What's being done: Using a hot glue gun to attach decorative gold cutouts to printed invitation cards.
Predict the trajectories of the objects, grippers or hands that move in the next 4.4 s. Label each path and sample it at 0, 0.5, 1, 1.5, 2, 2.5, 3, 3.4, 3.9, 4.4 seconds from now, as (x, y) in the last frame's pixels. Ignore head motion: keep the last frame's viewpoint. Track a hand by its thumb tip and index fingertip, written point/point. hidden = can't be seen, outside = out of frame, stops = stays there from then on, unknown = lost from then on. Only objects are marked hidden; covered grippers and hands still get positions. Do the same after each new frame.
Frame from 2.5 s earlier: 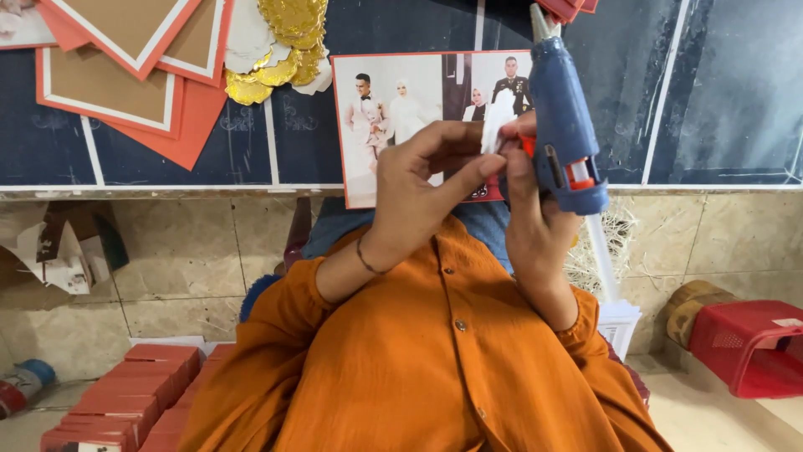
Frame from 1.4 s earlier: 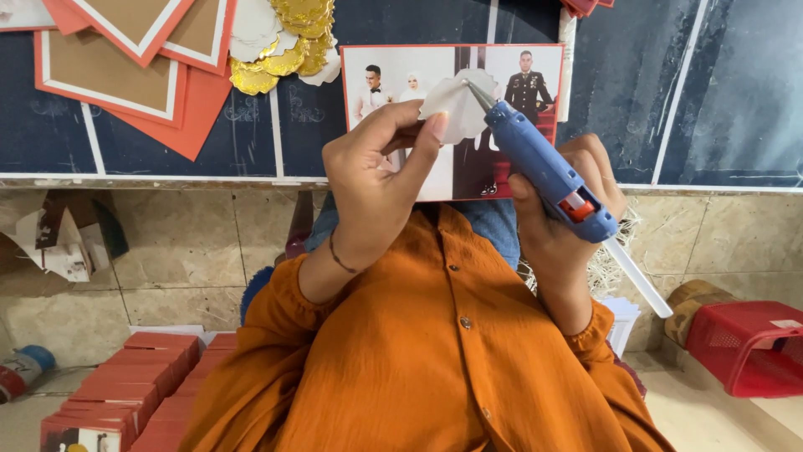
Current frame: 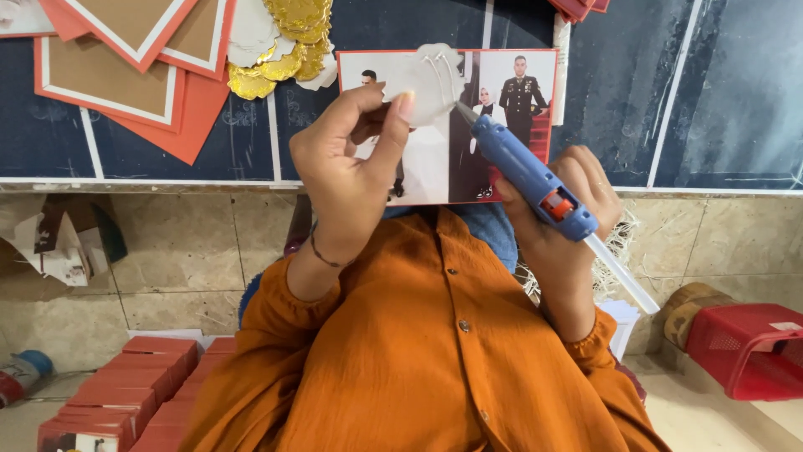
blue hot glue gun: (527, 173) (658, 115) (637, 104) stops
gold foil cutout: (423, 84) (438, 90) (463, 97) (471, 107) (480, 115) (459, 130) (455, 135) stops
left hand: (405, 104)/(398, 104) (415, 109)/(413, 116) (432, 116)/(429, 117) (445, 126)/(440, 134) (448, 118)/(441, 114) (433, 132)/(420, 140) (432, 138)/(416, 152) stops
right hand: (498, 174)/(546, 203) (631, 149)/(663, 136) (525, 133)/(538, 127) (465, 129)/(470, 130) (502, 126)/(508, 125) (479, 132)/(492, 108) (477, 135)/(496, 122) (476, 133)/(486, 125) (475, 131)/(470, 123) (478, 129)/(465, 117)

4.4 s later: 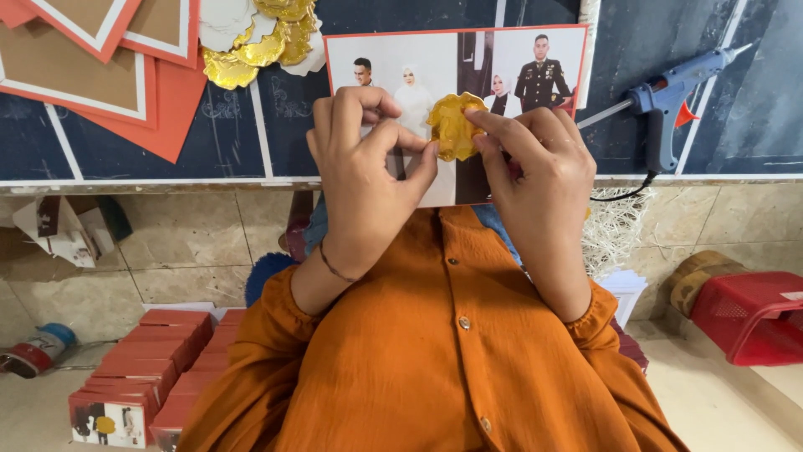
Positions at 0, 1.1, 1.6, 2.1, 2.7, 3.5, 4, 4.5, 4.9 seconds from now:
blue hot glue gun: (674, 89) (674, 89) (674, 89) (674, 89) (674, 89) (674, 89) (674, 89) (716, 101) (584, 211)
gold foil cutout: (457, 126) hidden (467, 143) (483, 115) outside hidden hidden hidden hidden
gold foil cutout: hidden hidden hidden hidden outside (506, 126) (494, 130) (478, 131) (477, 146)
red-bordered wedding photo card: (457, 118) (457, 118) (457, 118) (481, 115) outside hidden hidden hidden hidden
left hand: (432, 139)/(414, 155) (578, 82)/outside (565, 97)/outside unknown
right hand: (488, 126)/(473, 113) (570, 124)/(568, 75) (549, 132)/(584, 111) (572, 127)/(578, 130) outside (513, 137)/(535, 154) (547, 150)/(556, 125) (672, 140)/(690, 112) (559, 223)/(573, 197)

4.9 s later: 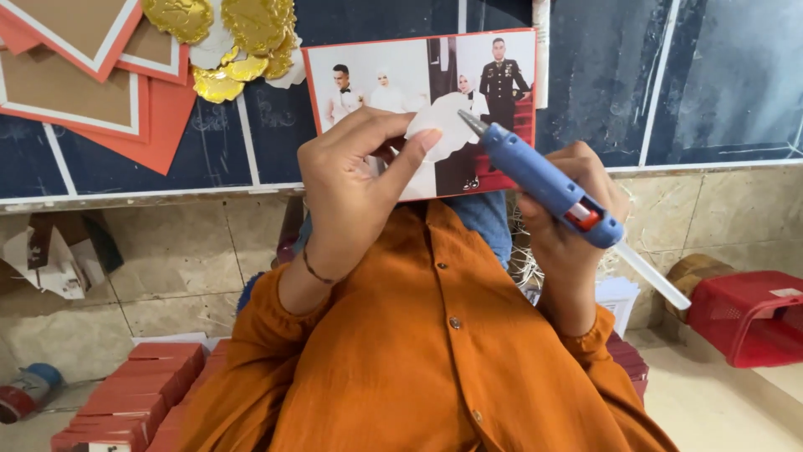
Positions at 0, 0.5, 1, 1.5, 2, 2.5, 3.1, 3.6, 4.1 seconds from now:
blue hot glue gun: (546, 182) (529, 182) (524, 199) (528, 175) (576, 149) (612, 79) stops
gold foil cutout: (443, 126) (432, 128) (412, 109) (421, 118) (407, 99) (412, 93) (442, 96) (443, 111) (434, 117)
left hand: (433, 133)/(421, 128) (422, 129)/(418, 129) (395, 112)/(390, 116) (404, 120)/(401, 122) (387, 104)/(387, 101) (392, 107)/(386, 94) (411, 121)/(406, 116) (415, 119)/(401, 128) (408, 121)/(392, 136)
right hand: (526, 197)/(539, 178) (505, 192)/(532, 192) (502, 205)/(532, 206) (505, 186)/(539, 191) (561, 150)/(582, 169) (615, 119)/(647, 83) (462, 113)/(473, 116) (465, 118)/(468, 121) (454, 125)/(465, 133)

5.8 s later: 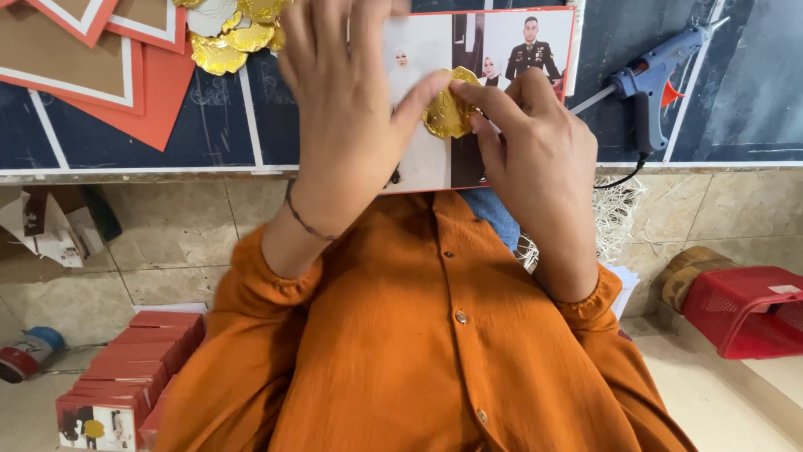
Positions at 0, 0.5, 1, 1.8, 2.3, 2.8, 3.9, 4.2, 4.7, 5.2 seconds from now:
blue hot glue gun: (654, 70) (654, 70) (654, 70) (654, 70) (654, 70) (654, 70) (571, 176) (566, 176) (562, 195) (568, 165)
gold foil cutout: (449, 104) (464, 101) (475, 98) hidden hidden hidden hidden hidden hidden hidden
gold foil cutout: hidden hidden outside (247, 1) (484, 73) (485, 93) (478, 118) (473, 111) (446, 90) (460, 104)
red-bordered wedding photo card: (449, 103) (449, 103) (471, 100) outside outside hidden hidden hidden hidden hidden
left hand: (450, 69)/(385, 14) (568, 97)/outside outside (203, 2)/(226, 8) (462, 104)/(459, 85) (476, 107)/(465, 111) (472, 126)/(460, 136) (460, 118)/(440, 137) (436, 101)/(418, 121) (446, 115)/(424, 136)
right hand: (482, 114)/(465, 87) (565, 90)/(586, 80) (559, 101)/(570, 103) outside (499, 95)/(519, 112) (655, 92)/(695, 63) (552, 197)/(569, 188) (543, 193)/(568, 191) (540, 206)/(568, 208) (544, 185)/(578, 195)

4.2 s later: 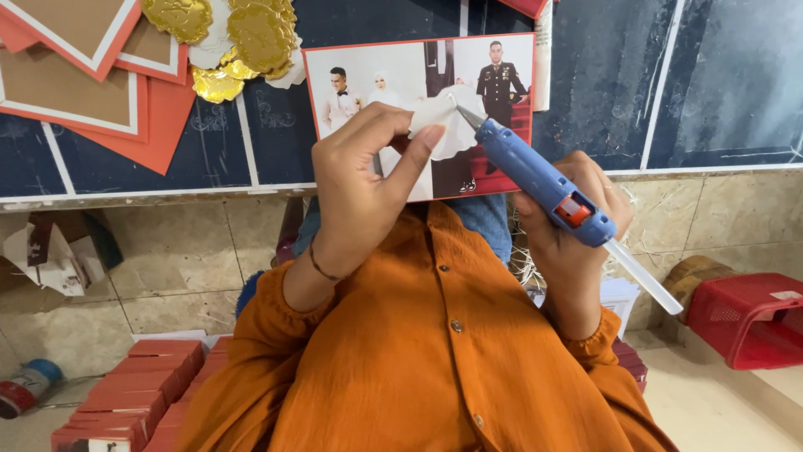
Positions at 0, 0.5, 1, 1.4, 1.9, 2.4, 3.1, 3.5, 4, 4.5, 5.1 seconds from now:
blue hot glue gun: (541, 180) (538, 197) (540, 169) (533, 187) (662, 83) (621, 89) stops
gold foil cutout: (447, 122) (421, 103) (434, 116) (422, 105) (423, 97) (435, 102) (453, 115) (437, 126) (432, 127) stops
left hand: (434, 127)/(418, 146) (410, 113)/(396, 132) (420, 125)/(403, 145) (410, 118)/(395, 134) (403, 110)/(402, 123) (410, 119)/(402, 119) (416, 124)/(407, 122) (406, 132)/(395, 144) (404, 132)/(391, 143) (407, 133)/(392, 144) (405, 137)/(386, 153)
right hand: (517, 194)/(543, 194) (516, 207)/(545, 210) (516, 186)/(552, 197) (512, 200)/(549, 212) (633, 118)/(668, 100) (440, 152)/(467, 129) (474, 125)/(476, 127) (451, 125)/(464, 131) (446, 125)/(462, 134) (445, 128)/(463, 137) (443, 130)/(477, 134)

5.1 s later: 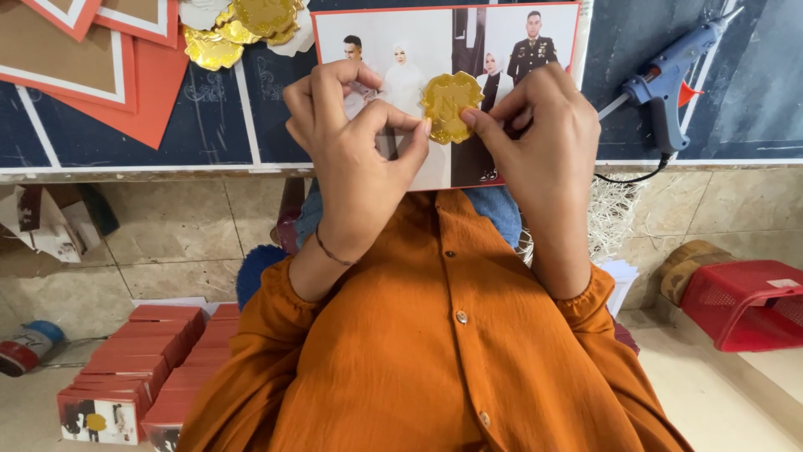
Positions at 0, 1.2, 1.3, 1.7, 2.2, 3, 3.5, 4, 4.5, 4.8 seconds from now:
blue hot glue gun: (665, 70) (665, 70) (665, 70) (665, 70) (665, 70) (665, 70) (665, 70) (665, 70) (739, 130) (654, 161)
gold foil cutout: (452, 107) hidden hidden (492, 93) (535, 86) hidden hidden hidden hidden hidden
gold foil cutout: hidden hidden hidden hidden hidden outside outside (384, 59) (479, 122) (447, 90)
red-bordered wedding photo card: (448, 99) (448, 99) (448, 99) (465, 84) (510, 106) outside outside hidden hidden hidden
left hand: (425, 118)/(405, 136) (610, 80)/outside (568, 93)/outside (573, 53)/outside outside outside outside/(199, 2) (329, 38)/(344, 38) (442, 121)/(438, 119) (421, 112)/(420, 73)
right hand: (466, 110)/(505, 118) (568, 76)/(587, 69) (556, 81)/(585, 55) (556, 80)/(577, 72) (631, 96)/(646, 100) outside (670, 106)/(711, 88) (658, 109)/(693, 89) (686, 192)/(686, 135) (608, 193)/(629, 141)

